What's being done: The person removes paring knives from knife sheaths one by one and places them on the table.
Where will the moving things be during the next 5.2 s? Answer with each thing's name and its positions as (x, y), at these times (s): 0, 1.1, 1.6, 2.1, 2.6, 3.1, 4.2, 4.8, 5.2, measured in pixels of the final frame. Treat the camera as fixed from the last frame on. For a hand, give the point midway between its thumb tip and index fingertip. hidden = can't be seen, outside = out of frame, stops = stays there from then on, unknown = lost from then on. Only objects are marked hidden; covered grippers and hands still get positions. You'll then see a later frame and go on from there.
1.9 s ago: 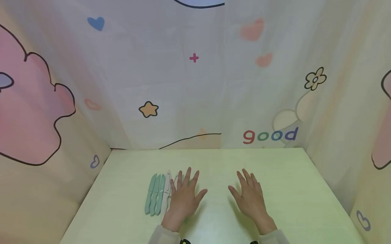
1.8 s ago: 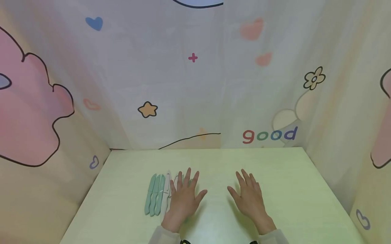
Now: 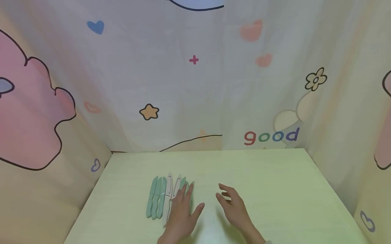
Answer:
green-handled paring knife with white blade: (191, 201) (191, 201) (189, 211) (191, 210) (194, 209) (193, 208) (199, 208) (206, 209) (209, 209)
mint green knife sheath: hidden (191, 190) (191, 190) (191, 190) (193, 190) (198, 192) (197, 189) (207, 189) (209, 189)
left hand: (199, 188) (194, 201) (195, 201) (196, 199) (196, 199) (195, 197) (200, 198) (207, 200) (210, 201)
right hand: (217, 184) (197, 200) (196, 201) (197, 201) (198, 200) (199, 199) (204, 198) (207, 199) (209, 200)

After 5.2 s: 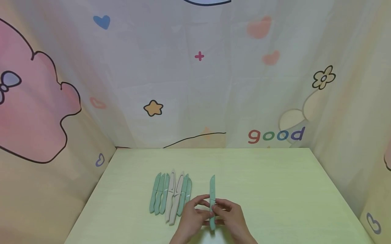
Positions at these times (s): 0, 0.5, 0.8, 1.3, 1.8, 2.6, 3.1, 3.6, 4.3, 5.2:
green-handled paring knife with white blade: (213, 206) (216, 206) (218, 208) (222, 209) (222, 210) (223, 212) stops
mint green knife sheath: (213, 187) (216, 187) (218, 189) (222, 190) (222, 190) stops
left hand: (213, 199) (216, 199) (217, 200) (221, 201) (221, 202) (221, 188) (223, 186) stops
right hand: (212, 197) (216, 197) (218, 199) (221, 199) (221, 203) (222, 205) stops

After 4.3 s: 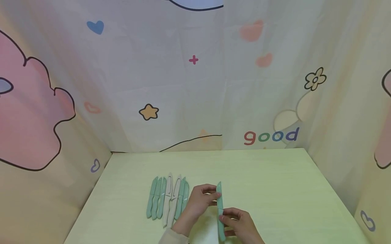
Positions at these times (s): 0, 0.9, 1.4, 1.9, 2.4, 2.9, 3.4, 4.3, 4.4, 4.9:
green-handled paring knife with white blade: (221, 216) (221, 216) (221, 217) (221, 217) (220, 219) (221, 221) (222, 222) (220, 226) stops
mint green knife sheath: (219, 195) (220, 195) (220, 195) (220, 195) (220, 195) (221, 194) (221, 193) (218, 188) (218, 188) (214, 187)
left hand: (220, 187) (220, 187) (220, 187) (220, 187) (220, 186) (221, 186) (221, 184) (218, 180) (218, 179) (215, 179)
right hand: (219, 208) (219, 209) (219, 210) (219, 211) (218, 213) (219, 215) (220, 216) (219, 222) stops

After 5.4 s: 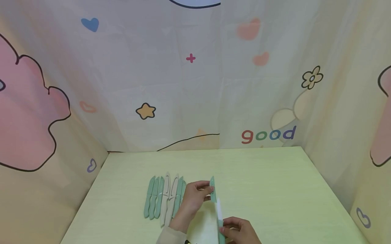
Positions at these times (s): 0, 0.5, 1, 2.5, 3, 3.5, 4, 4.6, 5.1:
green-handled paring knife with white blade: (221, 223) (223, 220) (225, 215) (227, 203) (230, 192) (231, 182) (231, 176) (229, 171) (227, 169)
mint green knife sheath: (213, 190) (214, 194) (217, 200) (221, 200) (223, 192) (226, 182) (227, 178) (225, 173) (223, 171)
left hand: (213, 182) (215, 186) (218, 191) (221, 195) (222, 188) (224, 179) (224, 174) (222, 170) (220, 168)
right hand: (219, 219) (220, 215) (222, 210) (226, 199) (229, 190) (230, 181) (231, 174) (229, 169) (227, 166)

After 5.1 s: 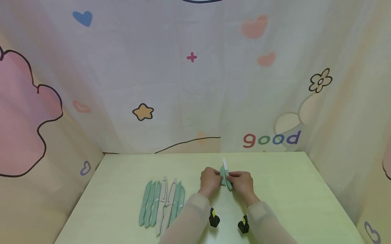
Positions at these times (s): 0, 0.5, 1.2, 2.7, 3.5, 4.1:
left hand: (220, 173) (220, 171) (219, 170) (216, 171) (214, 180) (205, 190)
right hand: (227, 171) (226, 169) (225, 167) (229, 169) (221, 178) (214, 185)

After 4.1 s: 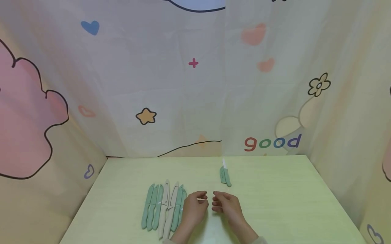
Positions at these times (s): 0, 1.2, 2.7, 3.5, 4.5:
sheathed mint green paring knife: (183, 205) (183, 205) (186, 212) (189, 213) (192, 211)
left hand: (207, 192) (188, 204) (190, 210) (190, 208) (192, 204)
right hand: (216, 188) (200, 198) (192, 207) (194, 206) (197, 206)

